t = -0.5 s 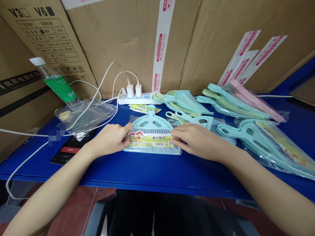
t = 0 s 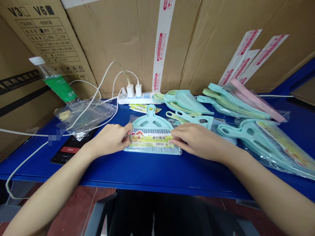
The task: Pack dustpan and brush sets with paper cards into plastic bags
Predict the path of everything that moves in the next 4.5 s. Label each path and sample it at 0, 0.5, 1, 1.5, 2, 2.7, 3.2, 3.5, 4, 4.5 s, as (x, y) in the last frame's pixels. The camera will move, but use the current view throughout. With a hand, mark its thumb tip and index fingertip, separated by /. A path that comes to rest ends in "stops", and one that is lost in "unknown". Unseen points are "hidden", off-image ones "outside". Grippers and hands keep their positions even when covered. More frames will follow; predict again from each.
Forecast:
left hand: (125, 137)/(126, 139) (125, 138)/(126, 139) (125, 137)/(126, 138) (126, 135)/(127, 137) (134, 133)/(133, 133) (135, 142)/(149, 142) (124, 135)/(133, 141) (120, 134)/(129, 140) (125, 135)/(130, 140) (132, 137)/(130, 139)
right hand: (169, 139)/(182, 145) (170, 138)/(182, 146) (170, 139)/(182, 145) (169, 139)/(182, 145) (165, 140)/(163, 142) (158, 148)/(153, 144) (166, 141)/(168, 149) (170, 140)/(180, 151) (169, 140)/(172, 148) (169, 137)/(179, 147)

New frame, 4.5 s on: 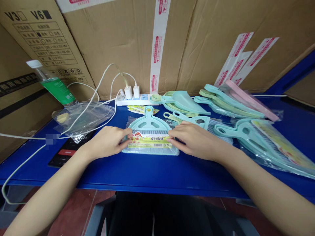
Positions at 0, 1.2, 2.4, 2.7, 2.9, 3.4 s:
left hand: (130, 139)/(128, 141) (127, 136)/(129, 131) (132, 142)/(144, 144) (127, 140)/(140, 143) (118, 139)/(131, 143) (128, 136)/(125, 142)
right hand: (167, 138)/(177, 147) (167, 139)/(172, 144) (159, 146)/(151, 145) (163, 143)/(153, 144) (165, 144)/(156, 146) (167, 139)/(168, 139)

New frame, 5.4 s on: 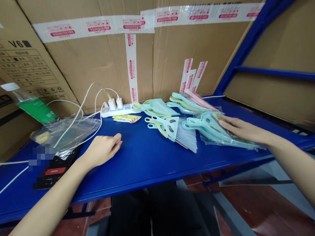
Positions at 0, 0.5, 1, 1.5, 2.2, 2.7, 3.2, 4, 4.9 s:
bagged light blue dustpan and brush set: hidden (211, 125) (220, 128) stops
light blue hand brush: (176, 130) (176, 130) (176, 130) (176, 130) (173, 126) (152, 137) (101, 148) (132, 135) (136, 141)
light blue dustpan: (159, 107) (159, 107) (158, 105) (158, 105) (156, 103) (155, 105) (151, 118) (140, 146) (140, 146)
light green hand brush: (162, 129) (162, 129) (162, 129) (162, 129) (162, 129) (162, 129) (162, 129) (157, 126) (156, 124)
left hand: (120, 141)/(115, 148) (121, 142)/(115, 151) (128, 144)/(132, 144) (154, 144)/(157, 139) (176, 139)/(175, 140) (142, 155)/(152, 152) (84, 181)/(103, 165) (126, 151)/(136, 147) (140, 168)/(143, 156)

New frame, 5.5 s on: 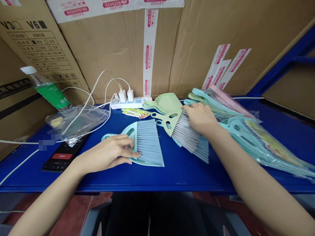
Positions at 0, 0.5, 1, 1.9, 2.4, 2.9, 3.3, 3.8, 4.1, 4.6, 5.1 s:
light blue hand brush: (138, 142) (138, 142) (140, 147) (146, 155) (145, 156) (144, 157) (143, 152) (138, 148) (138, 148) (139, 150) (139, 151)
light blue dustpan: (143, 147) (142, 146) (145, 151) (150, 160) (151, 162) (150, 162) (148, 158) (142, 152) (142, 152) (143, 155) (144, 157)
light green hand brush: (177, 125) (186, 124) stops
left hand: (133, 162)/(142, 159) (121, 132)/(119, 137) (129, 139)/(125, 146) (134, 143)/(131, 149) (135, 145)/(132, 150) (134, 145)/(132, 149) (130, 138)/(126, 147) (124, 135)/(120, 143) (124, 135)/(118, 144) (125, 137)/(122, 145) (128, 139)/(122, 147)
right hand: (186, 113)/(180, 112) (163, 136)/(154, 126) (150, 145)/(142, 133) (147, 150)/(141, 138) (142, 174)/(131, 145) (143, 172)/(135, 141) (150, 161)/(146, 135) (161, 140)/(153, 137) (164, 133)/(156, 137) (151, 131)/(147, 129) (155, 130)/(155, 135)

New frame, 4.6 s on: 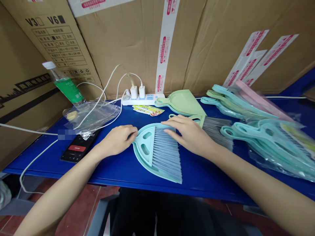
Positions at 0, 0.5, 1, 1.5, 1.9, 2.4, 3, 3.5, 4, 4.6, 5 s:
yellow printed paper card: hidden hidden hidden (150, 111) (150, 111) (154, 111) (153, 113) (163, 132) (165, 148) (166, 155) (168, 151)
left hand: (137, 133)/(133, 142) (139, 135)/(134, 144) (146, 140)/(139, 141) (145, 140)/(138, 141) (143, 140)/(135, 140) (149, 119)/(148, 116) (158, 114)/(156, 117) (156, 131)/(162, 133) (161, 163)/(168, 165) (168, 189)/(170, 171) (168, 189)/(172, 167)
right hand: (165, 129)/(160, 127) (169, 128)/(169, 133) (171, 128)/(171, 135) (173, 129)/(174, 135) (173, 126)/(173, 132) (165, 134)/(155, 131) (167, 134)/(162, 135) (171, 132)/(171, 136) (175, 131)/(175, 137) (177, 129)/(177, 135) (175, 127)/(175, 134)

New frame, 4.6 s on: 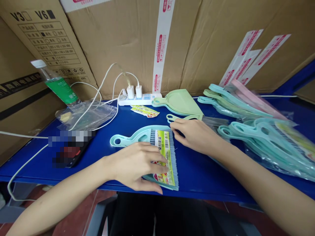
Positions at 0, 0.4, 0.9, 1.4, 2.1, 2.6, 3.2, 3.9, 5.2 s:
light blue hand brush: (150, 146) (150, 146) (150, 146) (150, 146) (147, 146) (151, 145) (152, 144) (153, 137) (155, 137)
light blue dustpan: (155, 158) (155, 158) (155, 158) (155, 158) (153, 151) (156, 150) (158, 149) (160, 141) (161, 140)
yellow printed paper card: (164, 157) (165, 153) (164, 151) (163, 148) (162, 147) (165, 145) (168, 143) (169, 135) (171, 136)
left hand: (166, 194)/(168, 173) (167, 193)/(170, 169) (168, 189)/(168, 167) (166, 185)/(166, 162) (137, 158)/(138, 138) (138, 153)/(144, 135) (140, 151)/(144, 132) (143, 148)/(144, 126) (104, 121)/(108, 119)
right hand: (175, 130)/(175, 136) (172, 128)/(172, 135) (168, 133)/(163, 132) (164, 139)/(158, 131) (164, 138)/(160, 126) (165, 138)/(161, 128) (169, 130)/(166, 122) (167, 126)/(166, 104) (167, 130)/(155, 118)

